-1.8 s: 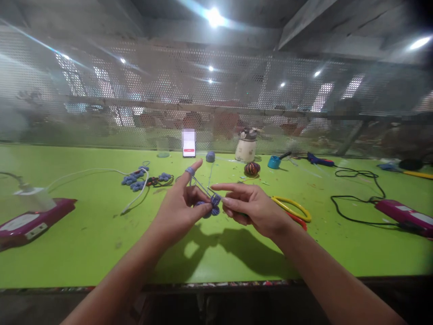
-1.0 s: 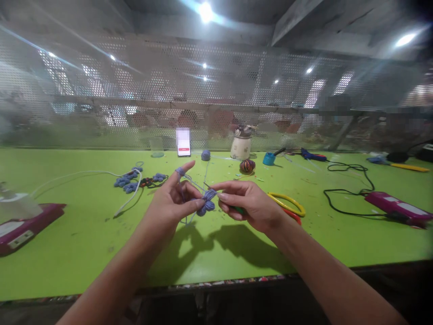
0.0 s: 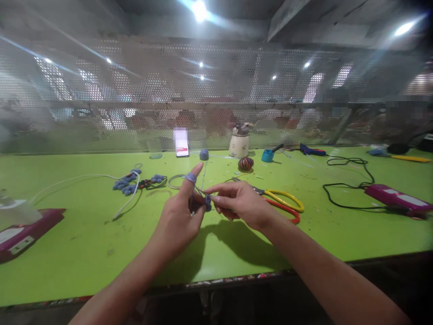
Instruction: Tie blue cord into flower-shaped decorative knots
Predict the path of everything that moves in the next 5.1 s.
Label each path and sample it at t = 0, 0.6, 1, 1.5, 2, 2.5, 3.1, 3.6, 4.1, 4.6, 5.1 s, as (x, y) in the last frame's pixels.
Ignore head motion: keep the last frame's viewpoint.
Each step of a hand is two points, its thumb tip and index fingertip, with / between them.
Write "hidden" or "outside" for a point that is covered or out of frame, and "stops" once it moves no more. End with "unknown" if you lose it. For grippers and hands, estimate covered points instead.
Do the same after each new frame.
blue crocheted yarn flower: (208, 203) (205, 203) (204, 202) (201, 201) (198, 207) (201, 202) (200, 200) (192, 204) (194, 207) (197, 204) (196, 201)
left hand: (207, 205)/(201, 166) (206, 205)/(203, 168) (206, 196)/(192, 169) (200, 195)/(196, 174) (201, 199)/(200, 177) (200, 197)/(201, 179) (203, 191)/(194, 171) (196, 196)/(194, 178) (197, 201)/(190, 193) (203, 196)/(187, 163) (200, 202)/(196, 162)
right hand: (209, 200)/(201, 195) (207, 199)/(201, 193) (210, 193)/(204, 183) (213, 197)/(203, 188) (221, 203)/(203, 202) (223, 201)/(203, 197) (207, 198)/(201, 196) (220, 204)/(198, 197) (211, 203)/(196, 198) (211, 202)/(201, 195) (204, 204)/(200, 200)

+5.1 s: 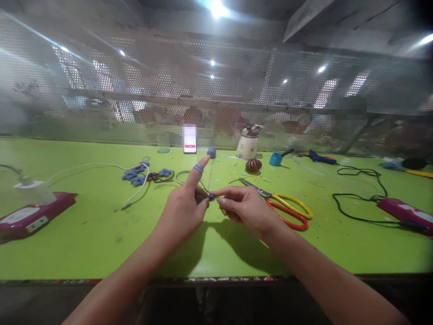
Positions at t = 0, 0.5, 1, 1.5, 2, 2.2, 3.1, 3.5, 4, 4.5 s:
blue crocheted yarn flower: (206, 198) (208, 198) (203, 199) (203, 199) (207, 200) (210, 197) (211, 197) (214, 199) stops
green-handled crochet hook: (221, 200) (225, 195) (234, 192) (234, 192) (228, 195) (226, 193) (228, 194) (229, 193) (227, 196) (228, 197)
left hand: (209, 199)/(208, 159) (212, 191)/(193, 160) (208, 192)/(193, 159) (206, 191)/(196, 160) (212, 191)/(205, 166) (214, 194)/(206, 165) (213, 193)/(204, 168) (217, 198)/(206, 167) (220, 200)/(207, 166) (220, 200)/(208, 165)
right hand: (214, 201)/(209, 197) (219, 193)/(214, 183) (227, 194)/(218, 183) (228, 196)/(220, 188) (224, 198)/(215, 189) (224, 194)/(216, 186) (223, 194)/(212, 183) stops

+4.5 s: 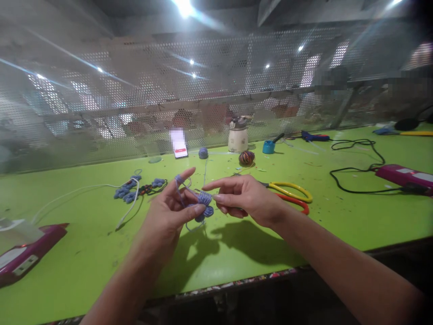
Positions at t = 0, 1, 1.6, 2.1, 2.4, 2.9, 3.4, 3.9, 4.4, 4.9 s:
blue crocheted yarn flower: (204, 207) (205, 214) (200, 205) (198, 207) (195, 210) (188, 213) (198, 219) (201, 215) (199, 209) (179, 212)
left hand: (209, 204)/(194, 169) (212, 211)/(202, 174) (204, 198)/(194, 171) (203, 198)/(190, 171) (200, 201)/(192, 176) (190, 202)/(194, 178) (204, 211)/(203, 184) (206, 208)/(201, 170) (202, 199)/(194, 166) (178, 201)/(172, 176)
right hand: (212, 199)/(199, 190) (212, 206)/(202, 205) (210, 199)/(201, 186) (218, 196)/(207, 183) (219, 197)/(208, 182) (220, 201)/(207, 187) (214, 201)/(202, 191) (212, 204)/(204, 201) (209, 196)/(204, 193) (213, 202)/(204, 196)

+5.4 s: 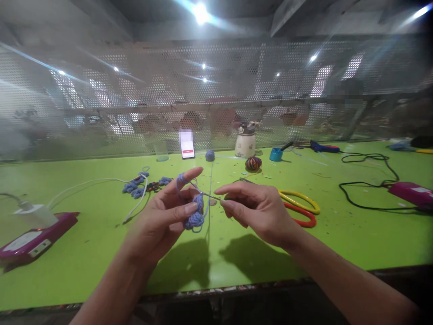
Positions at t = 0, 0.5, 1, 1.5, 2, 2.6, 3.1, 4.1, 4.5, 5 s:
blue crocheted yarn flower: (195, 216) (193, 220) (197, 216) (206, 212) (191, 212) (206, 215) (200, 216) (207, 214) (190, 215) (207, 221)
left hand: (197, 205)/(197, 171) (196, 209)/(199, 172) (199, 209)/(199, 189) (215, 207)/(221, 182) (192, 201)/(190, 178) (216, 211)/(195, 161) (205, 208)/(189, 160) (214, 208)/(210, 166) (193, 204)/(197, 162) (216, 214)/(213, 167)
right hand: (221, 206)/(212, 196) (223, 206)/(214, 203) (223, 207)/(216, 207) (217, 202)/(216, 204) (227, 203)/(217, 204) (217, 203)/(218, 207) (220, 202)/(218, 201) (217, 197)/(219, 203) (225, 202)/(221, 203) (218, 203)/(221, 208)

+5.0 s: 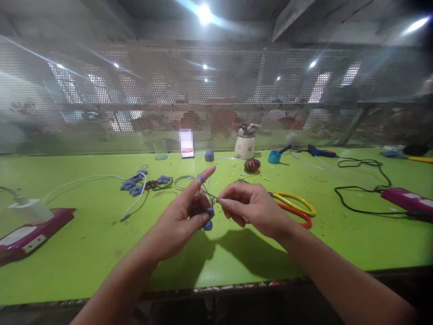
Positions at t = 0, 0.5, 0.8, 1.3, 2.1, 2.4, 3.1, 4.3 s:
blue crocheted yarn flower: (206, 219) (195, 219) (190, 211) (199, 218) (198, 226) (188, 231) (189, 226) (212, 226)
left hand: (215, 213)/(213, 167) (198, 207)/(203, 167) (193, 202)/(191, 182) (206, 210)/(204, 198) (209, 215)/(187, 161) (203, 217)/(192, 164) (202, 214)/(201, 167) (219, 216)/(195, 166)
right hand: (218, 202)/(220, 207) (224, 199)/(222, 200) (225, 205)/(224, 206) (225, 196)/(225, 197) (220, 202)/(219, 204) (221, 206)/(220, 206) (223, 210)/(222, 210) (222, 202)/(211, 198)

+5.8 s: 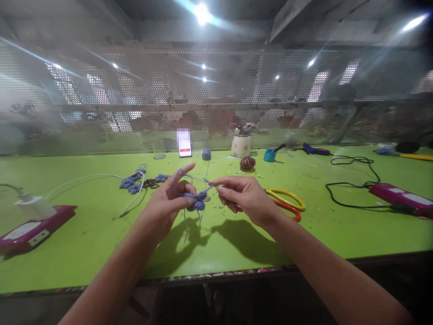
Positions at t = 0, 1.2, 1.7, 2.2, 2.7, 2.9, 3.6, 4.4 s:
green-handled crochet hook: (220, 189) (220, 189) (220, 191) (221, 193) (223, 201) (223, 202) (221, 203) (214, 194)
left hand: (200, 197)/(195, 166) (206, 203)/(195, 168) (204, 205)/(194, 168) (206, 205)/(190, 163) (204, 202)/(198, 172) (204, 202)/(200, 174) (204, 201)/(200, 178) (208, 196)/(193, 163)
right hand: (215, 190)/(207, 187) (216, 189)/(206, 185) (218, 194)/(208, 188) (217, 197)/(206, 193) (219, 203)/(205, 205) (220, 205)/(205, 209) (221, 204)/(204, 206) (208, 193)/(208, 198)

